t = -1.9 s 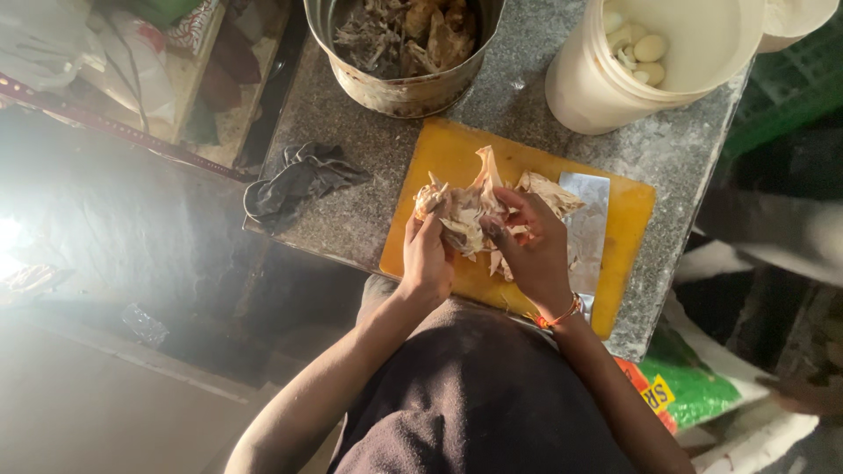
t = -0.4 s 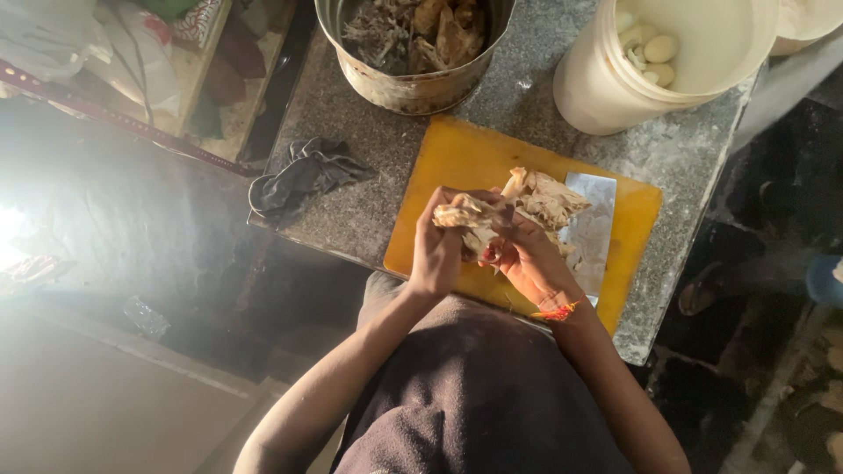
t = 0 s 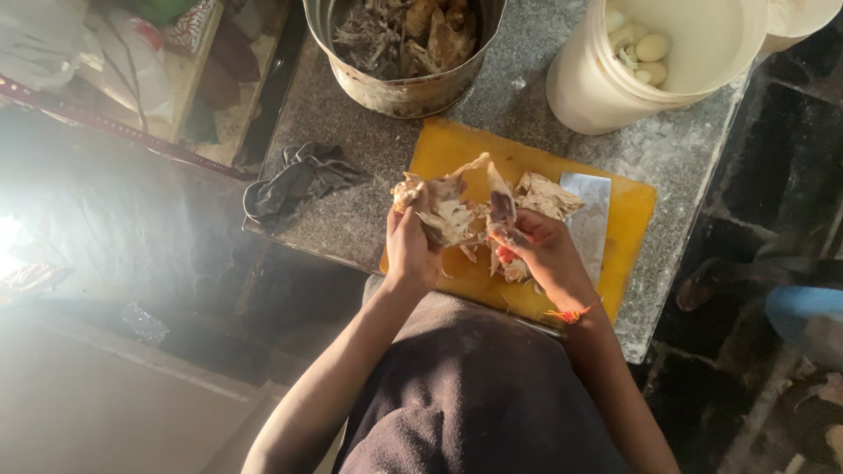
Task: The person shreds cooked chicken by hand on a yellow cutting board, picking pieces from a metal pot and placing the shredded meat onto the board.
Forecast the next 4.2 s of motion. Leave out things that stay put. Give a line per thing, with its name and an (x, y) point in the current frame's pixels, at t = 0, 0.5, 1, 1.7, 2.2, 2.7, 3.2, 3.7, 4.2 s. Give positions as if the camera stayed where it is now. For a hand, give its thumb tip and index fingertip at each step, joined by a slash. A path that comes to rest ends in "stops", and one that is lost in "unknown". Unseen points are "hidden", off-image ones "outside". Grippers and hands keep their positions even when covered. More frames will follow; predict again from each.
long pale chicken cartilage strip: hidden hidden hidden (500, 195) (522, 204) (547, 198) (588, 192) (505, 72) (411, 23)
left hand: (417, 191)/(425, 185) (411, 184)/(421, 181) (430, 195)/(436, 184) (420, 193)/(427, 183) (421, 196)/(428, 184) (427, 199)/(433, 188) (419, 193)/(430, 183) (441, 200)/(455, 195) (425, 198)/(430, 202)
right hand: (500, 233)/(493, 231) (521, 232)/(525, 227) (533, 218)/(536, 207) (514, 208)/(497, 207) (536, 212)/(530, 199) (561, 203)/(559, 195) (615, 209)/(613, 191) (548, 125)/(553, 82) (525, 178)/(513, 172)

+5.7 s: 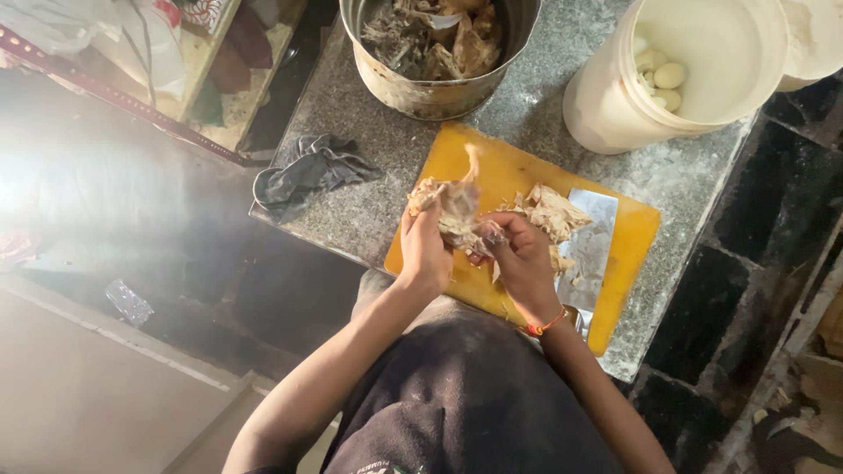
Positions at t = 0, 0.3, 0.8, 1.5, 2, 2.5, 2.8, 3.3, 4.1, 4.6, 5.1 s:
cooked chicken piece on the bone: (452, 208) (442, 206) (445, 201) (477, 229) (472, 214) (411, 188) (424, 199) (436, 203) (432, 205) (426, 207) (464, 220)
left hand: (437, 195)/(445, 184) (422, 191)/(433, 182) (439, 204)/(448, 191) (473, 226)/(492, 207) (466, 217)/(481, 202) (402, 196)/(407, 176) (411, 197)/(416, 178) (430, 203)/(434, 187) (421, 201)/(426, 184) (417, 203)/(422, 187) (458, 225)/(467, 211)
right hand: (485, 229)/(477, 225) (487, 238)/(480, 232) (500, 242)/(504, 236) (471, 256)/(470, 235) (470, 250)/(474, 256) (491, 253)/(490, 261) (505, 232)/(504, 228) (482, 239)/(491, 229) (467, 255)/(467, 244) (481, 241)/(481, 228) (463, 252)/(465, 245)

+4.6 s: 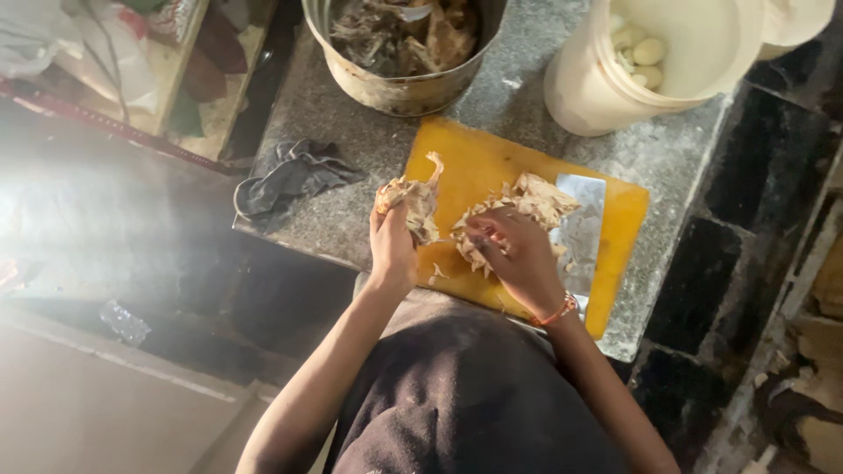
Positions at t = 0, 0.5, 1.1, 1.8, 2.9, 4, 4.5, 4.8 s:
cooked chicken piece on the bone: (414, 204) (452, 215) (425, 211) (434, 216) (358, 214) (356, 211) (360, 203) (357, 204)
small chicken scrap: hidden hidden hidden hidden (424, 214) (430, 226) (430, 225) (446, 224)
left hand: (404, 201)/(408, 185) (448, 220)/(455, 205) (417, 210)/(417, 189) (431, 221)/(437, 205) (347, 212)/(343, 200) (344, 212)/(341, 198) (352, 200)/(350, 190) (347, 202)/(343, 188)
right hand: (471, 236)/(469, 222) (454, 248)/(455, 240) (458, 249)/(457, 241) (454, 248)/(448, 239) (497, 237)/(486, 228) (433, 225)/(436, 223) (438, 228)/(434, 225) (450, 228)/(455, 226)

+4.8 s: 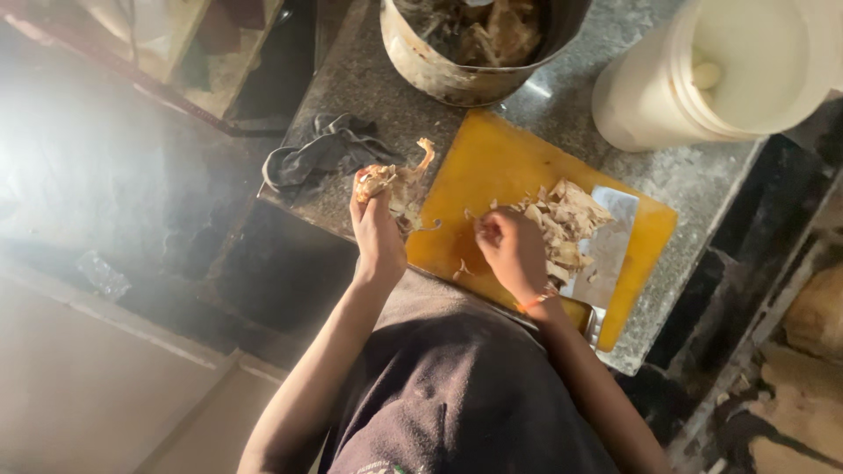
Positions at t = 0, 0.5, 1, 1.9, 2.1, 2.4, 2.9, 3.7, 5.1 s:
cooked chicken piece on the bone: (394, 190) (399, 197) (403, 207) (407, 199) (404, 197) (399, 192) (402, 174) (404, 166) (411, 269)
small chicken scrap: (478, 224) (504, 227) (512, 224) (525, 221) (539, 200) (575, 96) hidden hidden hidden
left hand: (384, 186)/(382, 170) (389, 194)/(390, 184) (393, 202)/(394, 189) (398, 197)/(399, 182) (394, 192)/(397, 181) (389, 189)/(393, 177) (393, 172)/(392, 159) (397, 162)/(399, 152) (403, 262)/(405, 252)
right hand: (480, 228)/(485, 226) (504, 237)/(501, 223) (515, 228)/(504, 228) (525, 222)/(518, 231) (542, 198)/(532, 211) (585, 98)/(576, 107) (564, 23)/(570, 24) (545, 184)/(538, 169) (526, 256)/(515, 234)

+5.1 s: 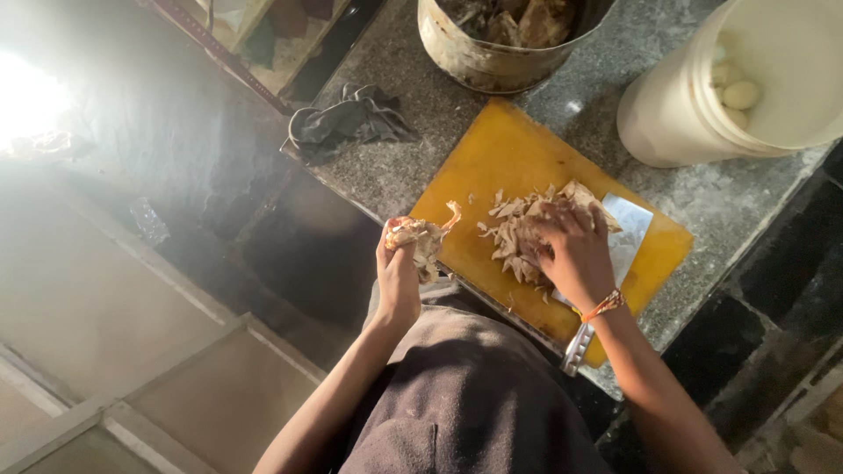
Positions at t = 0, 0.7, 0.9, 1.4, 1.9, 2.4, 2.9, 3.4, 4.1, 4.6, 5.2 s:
cooked chicken piece on the bone: (419, 242) (528, 260) (535, 267) (561, 274) (543, 252) (520, 239) (523, 232) (512, 238) (513, 228) (501, 228) (480, 226)
left hand: (411, 234)/(415, 224) (546, 258)/(559, 245) (552, 268)/(563, 249) (570, 269)/(600, 264) (563, 244)/(571, 231) (516, 229)/(519, 207) (506, 235)/(535, 201) (494, 232)/(517, 205) (494, 217)/(537, 192) (492, 211)/(519, 186) (474, 211)/(481, 187)
right hand: (540, 249)/(531, 224) (560, 302)/(575, 280) (566, 318)/(583, 297) (564, 315)/(575, 294) (572, 263)/(571, 261) (552, 244)/(566, 223) (536, 228)/(544, 201) (529, 233)/(527, 218) (520, 228)/(516, 216) (523, 232)/(511, 232) (600, 227)/(570, 206)

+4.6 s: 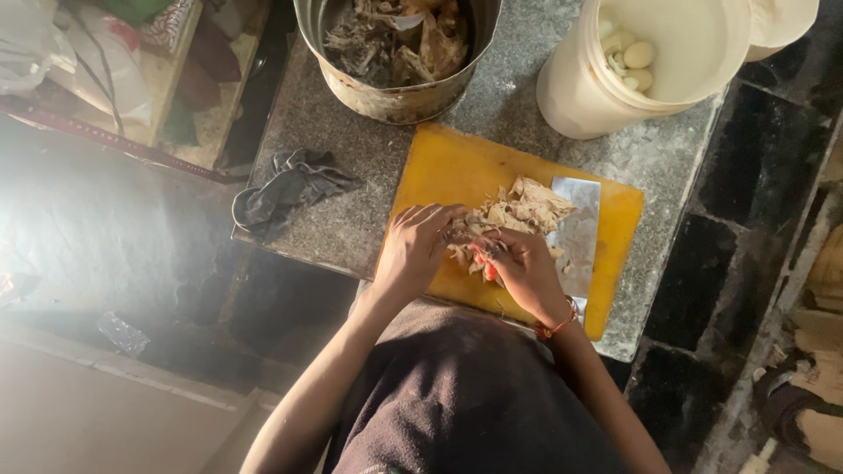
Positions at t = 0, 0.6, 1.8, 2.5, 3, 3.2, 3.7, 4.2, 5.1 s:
cooked chicken piece on the bone: (466, 238) (449, 238) hidden hidden (449, 237) (449, 237) (449, 237) (449, 237) (439, 243)
small chicken bone fragment: hidden (525, 232) (507, 226) (474, 218) (467, 206) (475, 192) (419, 85) hidden hidden
left hand: (445, 238)/(462, 209) (434, 234)/(434, 209) (495, 236)/(496, 221) (474, 221)/(473, 207) (467, 214)/(468, 197) (461, 199)/(458, 190) (402, 92)/(401, 78) (381, 21)/outside (409, 240)/(417, 219)
right hand: (481, 244)/(472, 247) (548, 221)/(516, 207) (509, 232)/(512, 214) (525, 232)/(518, 218) (515, 236)/(525, 213) (496, 241)/(495, 215) (512, 225)/(508, 221) (505, 217)/(507, 194) (454, 243)/(447, 237)

